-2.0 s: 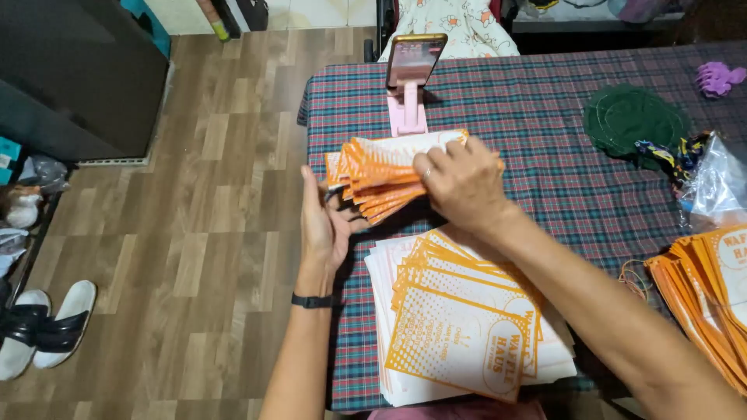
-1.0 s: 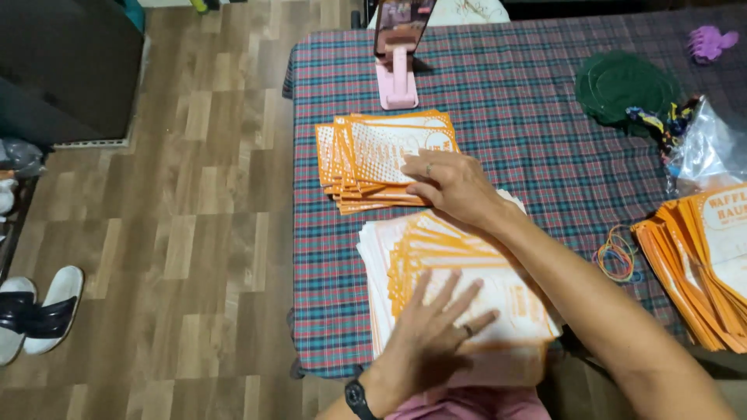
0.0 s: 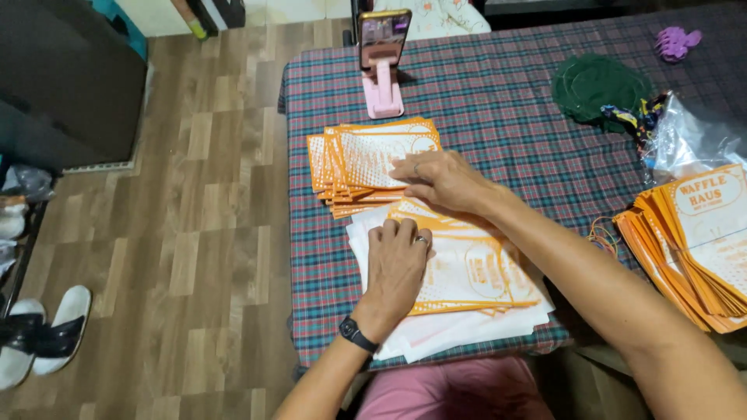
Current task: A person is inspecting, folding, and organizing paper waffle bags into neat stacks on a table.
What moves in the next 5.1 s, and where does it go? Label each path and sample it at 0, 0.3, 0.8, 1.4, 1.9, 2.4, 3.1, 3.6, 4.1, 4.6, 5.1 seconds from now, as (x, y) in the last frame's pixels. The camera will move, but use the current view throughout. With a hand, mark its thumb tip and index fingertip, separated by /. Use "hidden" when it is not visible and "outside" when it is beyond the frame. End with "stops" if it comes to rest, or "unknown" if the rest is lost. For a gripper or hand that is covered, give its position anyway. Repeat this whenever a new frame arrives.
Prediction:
loose pile of orange and white waffle bags: (461, 259) (435, 242) stops
nested paper waffle bags: hidden hidden (415, 194) (427, 256) (408, 270) (359, 296) (291, 293) (417, 294) (293, 294) (413, 293) (303, 298)
left hand: (432, 254)/(425, 240) (428, 237)/(416, 227) (357, 211)/(370, 202) (364, 241)/(369, 236) (324, 257)/(330, 255) (297, 280)/(303, 292) (236, 293)/(243, 286) (357, 277)/(364, 262) (238, 295)/(246, 289) (354, 279)/(361, 265) (246, 295)/(254, 295)
right hand: (404, 191)/(395, 176) (413, 177)/(401, 172) (454, 173)/(447, 172) (485, 233)/(498, 205) (500, 232)/(501, 211) (499, 253)/(487, 244) (522, 258)/(515, 250) (471, 270)/(482, 254) (527, 271)/(519, 248) (474, 272)/(485, 256) (542, 251)/(519, 245)

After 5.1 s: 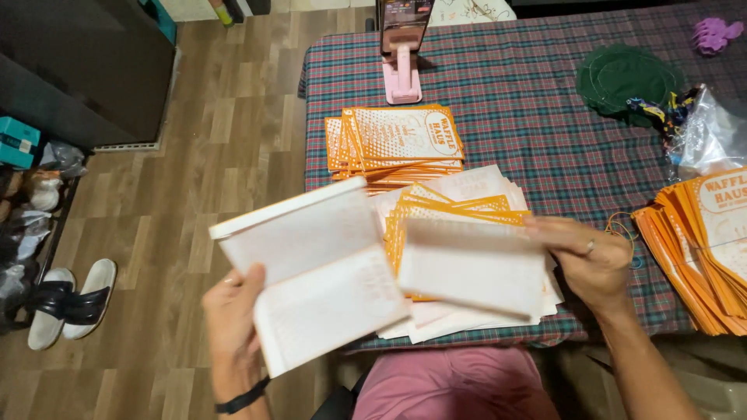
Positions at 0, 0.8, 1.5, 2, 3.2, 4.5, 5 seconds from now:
nested paper waffle bags: (315, 273) (423, 285) (452, 274) (460, 257) hidden hidden hidden
nested paper waffle bags: hidden hidden hidden hidden (440, 274) (340, 297) (444, 296)
left hand: (262, 266)/(270, 267) (351, 265)/(358, 255) (376, 248)/(383, 239) (398, 239)/(414, 243) (371, 249)/(373, 246) (279, 273)/(284, 272) (370, 270)/(374, 267)
right hand: (556, 241)/(532, 232) (501, 255)/(513, 262) (536, 268)/(508, 237) (518, 184)/(494, 177) (548, 244)/(528, 175) (511, 271)/(501, 263) (504, 267)/(510, 247)

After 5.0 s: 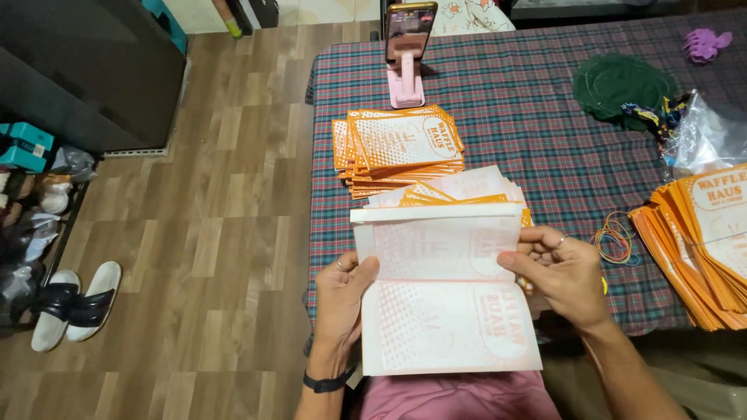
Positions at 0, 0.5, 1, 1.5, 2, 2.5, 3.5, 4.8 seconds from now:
nested paper waffle bags: (446, 287) (313, 285) (435, 293) (441, 292) (441, 274) (298, 271) (364, 285) (302, 264)
paper waffle bag: hidden hidden hidden hidden hidden hidden (498, 265) (475, 233)
left hand: (374, 262)/(379, 260) (254, 271)/(259, 280) (365, 269)/(370, 263) (370, 269)/(375, 260) (370, 268)/(369, 278) (240, 274)/(249, 277) (314, 265)/(315, 271) (240, 265)/(241, 262)
right hand: (503, 259)/(509, 240) (530, 250)/(510, 248) (493, 265)/(501, 251) (489, 260)/(493, 245) (498, 252)/(502, 231) (541, 245)/(536, 238) (543, 228)/(549, 214) (541, 241)/(523, 237)

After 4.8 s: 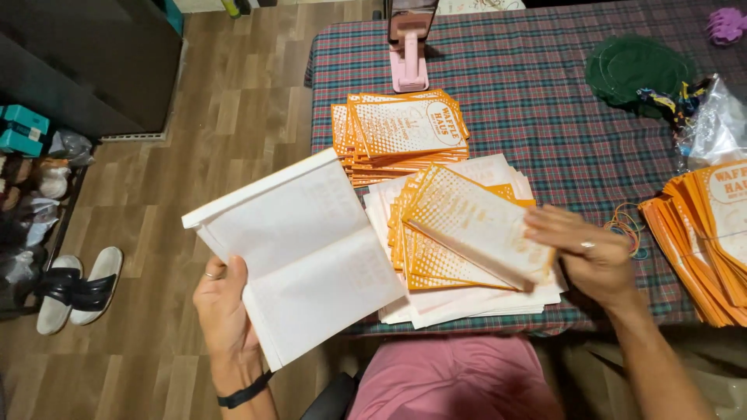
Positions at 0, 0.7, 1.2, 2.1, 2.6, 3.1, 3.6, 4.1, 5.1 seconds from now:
nested paper waffle bags: (301, 257) (483, 236) hidden hidden hidden hidden hidden hidden hidden
nested paper waffle bags: hidden hidden hidden hidden (406, 120) (433, 125) (460, 243) (463, 253) (424, 288)
left hand: (237, 257)/(239, 254) (412, 202)/(442, 200) (463, 236)/(454, 184) (390, 162)/(388, 128) (366, 153)/(369, 150) (369, 119)/(373, 122) (388, 211)/(386, 203) (388, 229)/(393, 224) (361, 257)/(340, 277)
right hand: (550, 237)/(532, 233) (546, 241)/(540, 236) (463, 255)/(466, 206) (447, 269)/(467, 209) (470, 241)/(470, 191) (517, 168)/(518, 132) (542, 196)/(552, 176) (521, 229)/(530, 211) (492, 269)/(504, 248)

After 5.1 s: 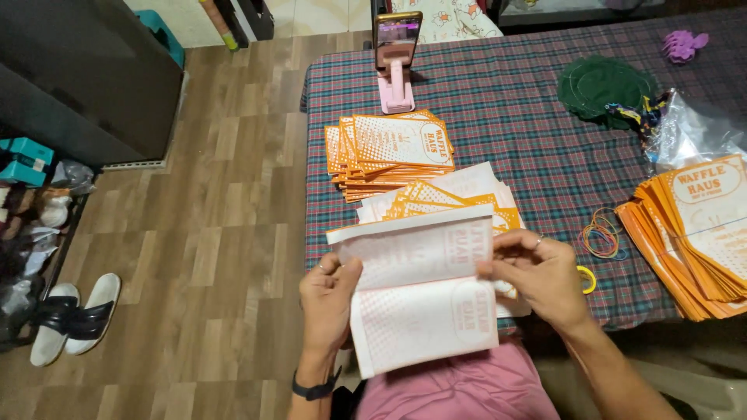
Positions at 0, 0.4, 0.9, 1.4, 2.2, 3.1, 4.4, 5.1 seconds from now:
nested paper waffle bags: (418, 289) (434, 288) (310, 283) (385, 298) (318, 285) (403, 290) (454, 239) hidden
left hand: (357, 262)/(338, 282) (362, 267)/(369, 263) (249, 275)/(254, 270) (328, 276)/(333, 270) (260, 275)/(267, 277) (335, 271)/(340, 264) (415, 212)/(425, 198) (428, 232)/(431, 193)
right hand: (480, 269)/(490, 248) (499, 258)/(502, 232) (506, 257)/(497, 247) (505, 250)/(493, 242) (541, 262)/(539, 236) (508, 253)/(507, 236) (508, 235)/(488, 212) (446, 265)/(455, 214)

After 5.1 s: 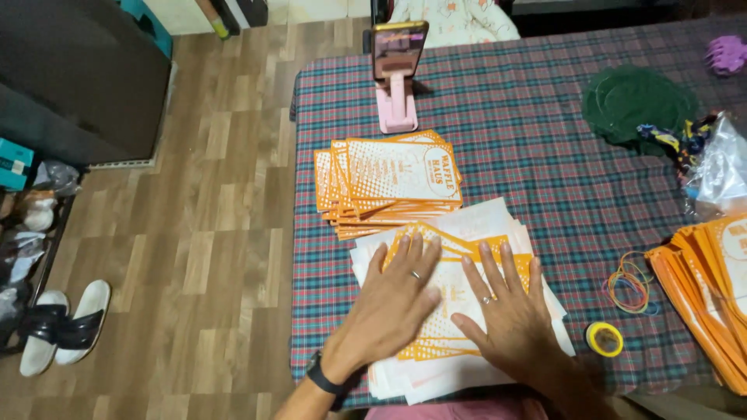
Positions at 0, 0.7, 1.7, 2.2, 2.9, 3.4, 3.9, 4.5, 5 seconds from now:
nested paper waffle bags: hidden (431, 222) (443, 359) (445, 357) (405, 374) (424, 353) outside (471, 319) (268, 327)
left hand: (435, 290)/(438, 241) (340, 227)/(357, 220) (367, 329)/(370, 327) (358, 337)/(365, 329) (333, 344)/(333, 348) (327, 337)/(328, 338) (384, 299)/(424, 301) (391, 310)/(387, 332) (203, 330)/(213, 313)
right hand: (453, 318)/(466, 261) (496, 291)/(532, 215) (519, 335)/(532, 310) (518, 322)/(523, 296) (482, 370)/(492, 315) (517, 320)/(516, 301) outside/(746, 328) (542, 299)/(551, 281) (538, 316)/(527, 315)

